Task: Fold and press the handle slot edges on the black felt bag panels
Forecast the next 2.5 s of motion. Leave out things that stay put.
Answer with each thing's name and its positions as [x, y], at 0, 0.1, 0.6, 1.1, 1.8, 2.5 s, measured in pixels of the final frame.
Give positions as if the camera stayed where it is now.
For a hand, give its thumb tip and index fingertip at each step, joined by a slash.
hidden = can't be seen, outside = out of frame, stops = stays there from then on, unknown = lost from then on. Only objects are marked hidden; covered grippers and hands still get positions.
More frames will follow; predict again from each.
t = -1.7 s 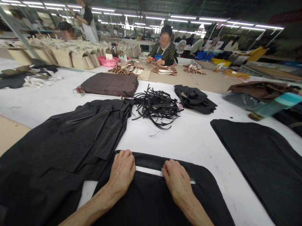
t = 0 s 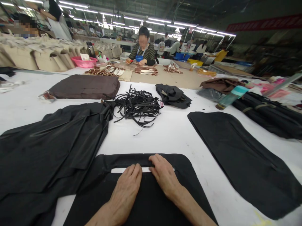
left hand: [132, 179]/[142, 168] [131, 179]/[141, 168] [136, 179]/[147, 167] [145, 173]/[163, 166] [145, 172]/[163, 166] [122, 176]/[133, 168]
right hand: [155, 166]/[150, 164] [160, 166]/[157, 166] [168, 161]/[166, 165] [171, 165]/[171, 165] [168, 165]/[166, 168] [178, 165]/[176, 167]

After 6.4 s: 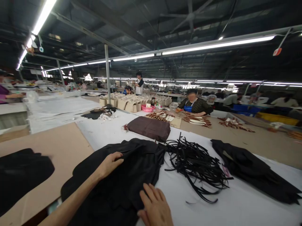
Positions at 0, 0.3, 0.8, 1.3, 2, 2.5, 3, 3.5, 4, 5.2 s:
black felt bag panel with handle slot: [118, 173] [111, 163] [118, 166] outside outside outside outside outside outside outside
left hand: [125, 159]/[123, 161] [103, 135]/[104, 137] [132, 182]/[135, 186] outside outside outside [174, 222]/outside [155, 207]/[153, 215] [167, 218]/[162, 219] unknown
right hand: [139, 216]/[138, 196] [131, 196]/[132, 181] [146, 194]/[142, 182] outside outside outside outside outside outside outside

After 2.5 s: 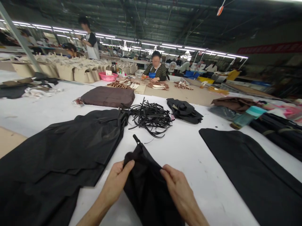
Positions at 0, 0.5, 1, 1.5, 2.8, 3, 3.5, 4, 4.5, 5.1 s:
black felt bag panel with handle slot: [151, 191] [154, 186] [155, 192] [157, 196] [154, 191] [157, 193] [163, 190] [163, 193] [160, 194] [164, 197]
left hand: [135, 160]/[132, 172] [129, 159]/[130, 169] [115, 157]/[115, 162] [125, 159]/[122, 162] unknown
right hand: [164, 169]/[165, 179] [170, 159]/[171, 166] [201, 168]/[203, 178] [208, 177]/[212, 189] [203, 169]/[207, 178] [204, 172]/[206, 180] [199, 165]/[193, 168] [175, 157]/[176, 162] [176, 155]/[175, 158] [179, 158]/[177, 157]

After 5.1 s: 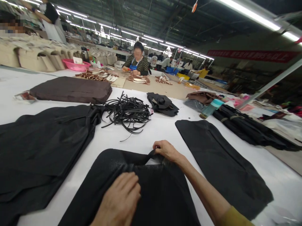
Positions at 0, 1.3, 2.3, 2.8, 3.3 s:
black felt bag panel with handle slot: [137, 196] [132, 189] [129, 204] [130, 201] [132, 197]
left hand: [137, 191]/[140, 184] [104, 176]/[100, 159] unknown
right hand: [155, 151]/[153, 151] [165, 167]/[169, 155] outside unknown

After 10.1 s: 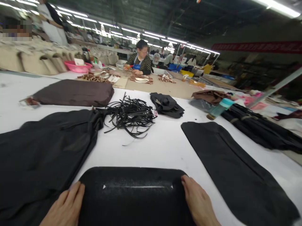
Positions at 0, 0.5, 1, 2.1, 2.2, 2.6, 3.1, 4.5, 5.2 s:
black felt bag panel with handle slot: [134, 207] [133, 187] [135, 222] stops
thin black strip: hidden hidden [161, 179] [139, 194] [141, 194] [140, 192] stops
right hand: [185, 182]/[182, 181] [137, 142]/[132, 140] [139, 185]/[136, 192] unknown

